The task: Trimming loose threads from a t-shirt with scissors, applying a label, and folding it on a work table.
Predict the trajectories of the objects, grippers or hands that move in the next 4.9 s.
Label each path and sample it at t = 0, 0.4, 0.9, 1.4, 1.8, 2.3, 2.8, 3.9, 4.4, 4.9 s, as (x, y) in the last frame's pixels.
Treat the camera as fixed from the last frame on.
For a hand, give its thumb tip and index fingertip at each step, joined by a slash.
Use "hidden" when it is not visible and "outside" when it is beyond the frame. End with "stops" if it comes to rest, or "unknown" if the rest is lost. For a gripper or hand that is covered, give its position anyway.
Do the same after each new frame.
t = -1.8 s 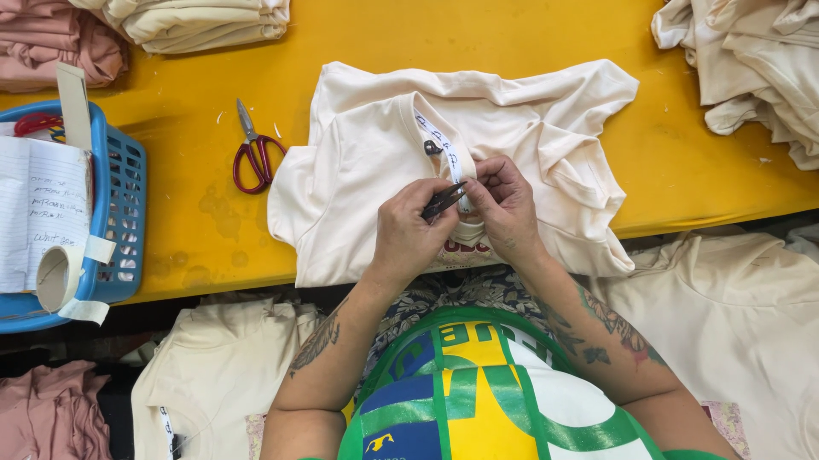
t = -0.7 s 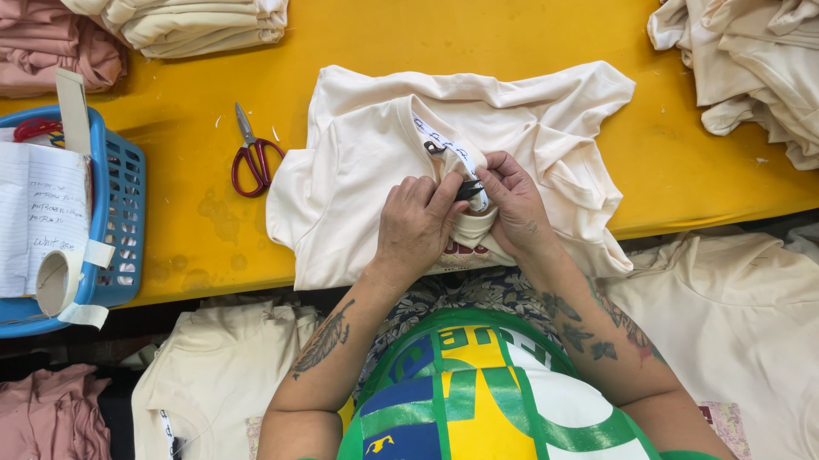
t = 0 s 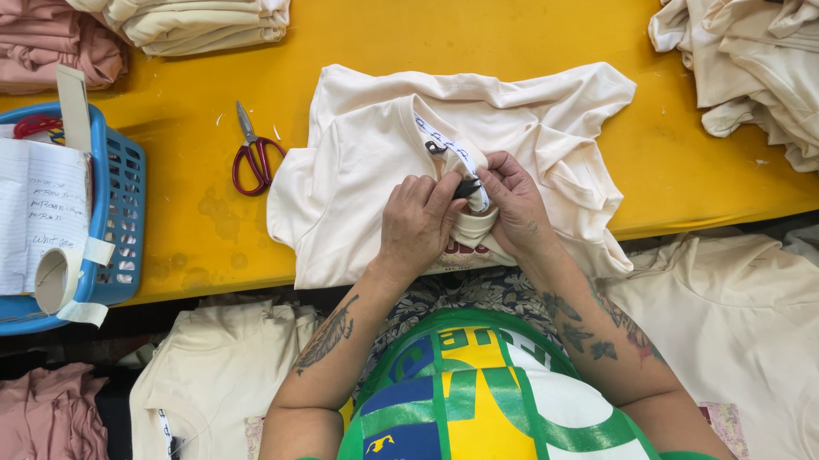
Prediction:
black thread snips: (463, 189) (464, 188) (463, 189) (442, 190) (430, 193) (444, 199) (464, 186) stops
left hand: (465, 202)/(461, 168) (461, 197)/(460, 170) (466, 202)/(461, 170) (454, 194)/(451, 171) (450, 184)/(452, 169) (464, 215)/(462, 195) (466, 199)/(466, 160) (470, 202)/(470, 165) (467, 200)/(467, 170) (466, 203)/(466, 172)

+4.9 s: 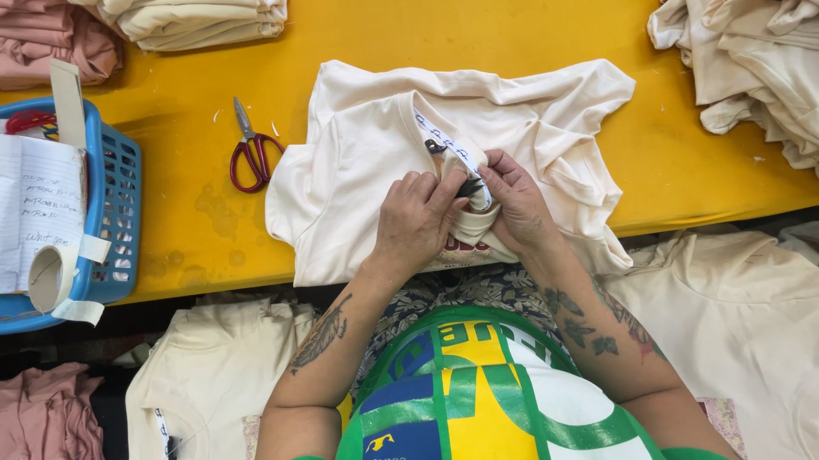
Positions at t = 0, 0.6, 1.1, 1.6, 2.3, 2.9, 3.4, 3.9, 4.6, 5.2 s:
black thread snips: (466, 188) (462, 183) (468, 188) (463, 185) (450, 201) (445, 198) (457, 185) (463, 182) (466, 194) (446, 184)
left hand: (467, 201)/(467, 169) (460, 192)/(464, 167) (467, 200)/(466, 169) (461, 195)/(461, 166) (456, 196)/(458, 184) (455, 189)/(456, 176) (459, 197)/(455, 164) (462, 192)/(459, 166) (470, 207)/(462, 176) (456, 194)/(451, 170)

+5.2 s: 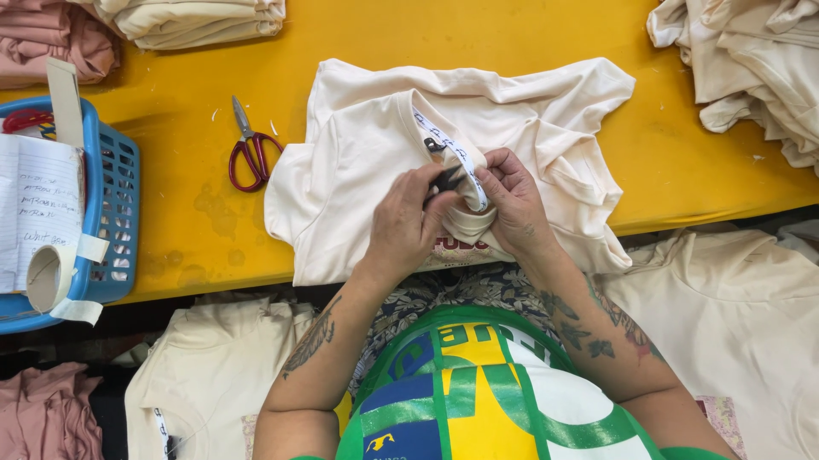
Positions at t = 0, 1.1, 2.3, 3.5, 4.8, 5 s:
black thread snips: (444, 183) (442, 205) (451, 209) (444, 192) (430, 194) (425, 193)
left hand: (454, 193)/(449, 170) (453, 203)/(459, 187) (454, 202)/(455, 191) (458, 199)/(446, 171) (452, 188)/(450, 179) (444, 181)/(451, 180)

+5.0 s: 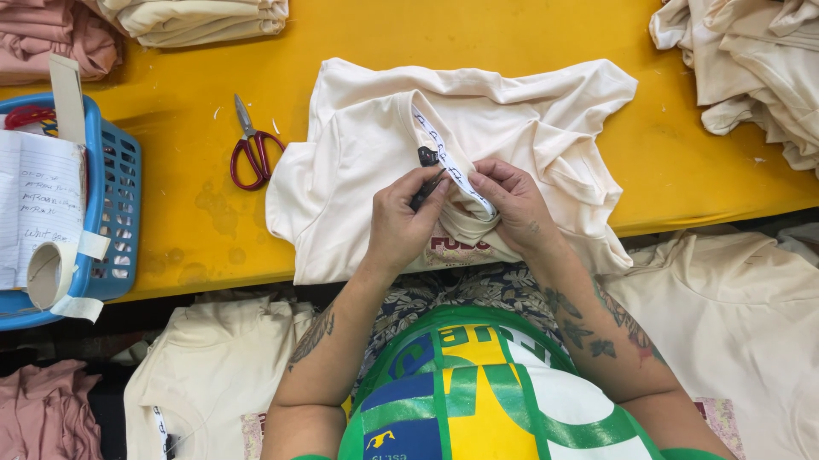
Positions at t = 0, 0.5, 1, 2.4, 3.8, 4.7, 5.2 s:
black thread snips: (426, 192) (426, 181) (406, 185) (410, 216) (385, 207) (430, 221) (406, 211)
left hand: (446, 180)/(452, 179) (446, 186)/(435, 158) (440, 181)/(431, 143) (439, 211)/(440, 196) (425, 204)/(426, 191) (437, 212)/(439, 208) (415, 222)/(414, 191)
right hand: (471, 174)/(467, 172) (487, 167)/(478, 162) (486, 178)/(456, 162) (461, 199)/(456, 164) (439, 204)/(428, 187) (456, 195)/(450, 155) (452, 194)/(449, 148)

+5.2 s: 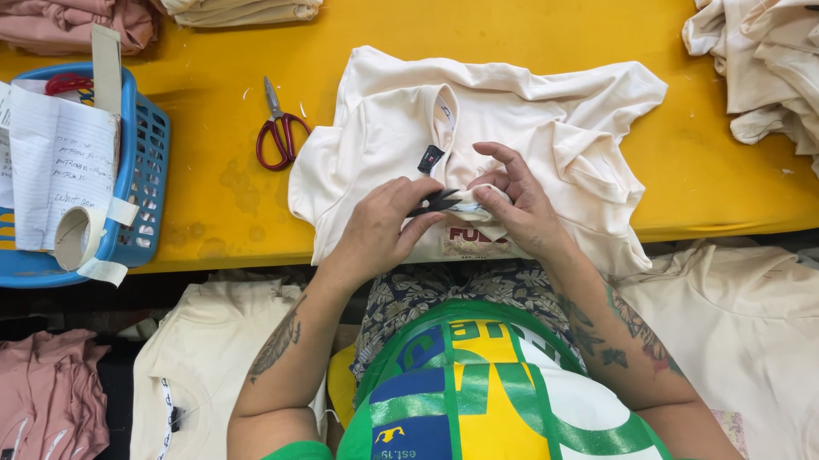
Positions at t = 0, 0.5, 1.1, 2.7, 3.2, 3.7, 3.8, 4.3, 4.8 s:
cream t-shirt: (476, 160) (472, 160) (476, 161) hidden (550, 44) (545, 49) (522, 49) (485, 77) (491, 76)
black thread snips: (435, 203) (427, 210) (446, 212) hidden hidden (341, 150) (261, 125) (237, 119) (244, 105)
left hand: (443, 214)/(445, 184) (427, 217)/(437, 194) (439, 217)/(449, 198) unknown

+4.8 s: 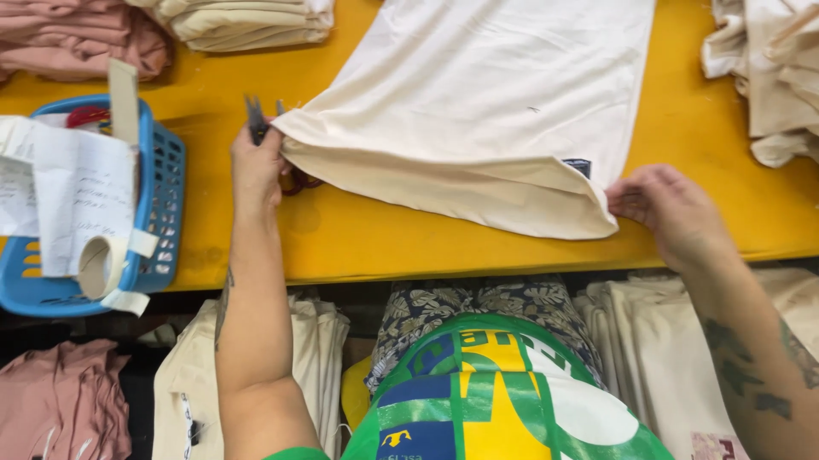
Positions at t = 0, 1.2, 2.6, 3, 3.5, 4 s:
cream t-shirt: (499, 89) (529, 87) (519, 15) (527, 17) (521, 33) (495, 73)
black thread snips: (256, 121) (310, 184) (235, 165) stops
left hand: (281, 124)/(275, 124) (324, 176)/(318, 165) (430, 91)/(410, 57) (432, 101)/(426, 71) (351, 143)/(338, 145) (336, 195)/(335, 203)
right hand: (634, 181)/(622, 189) (693, 147)/(710, 122) outside (688, 2)/outside outside (604, 74)/(596, 67)

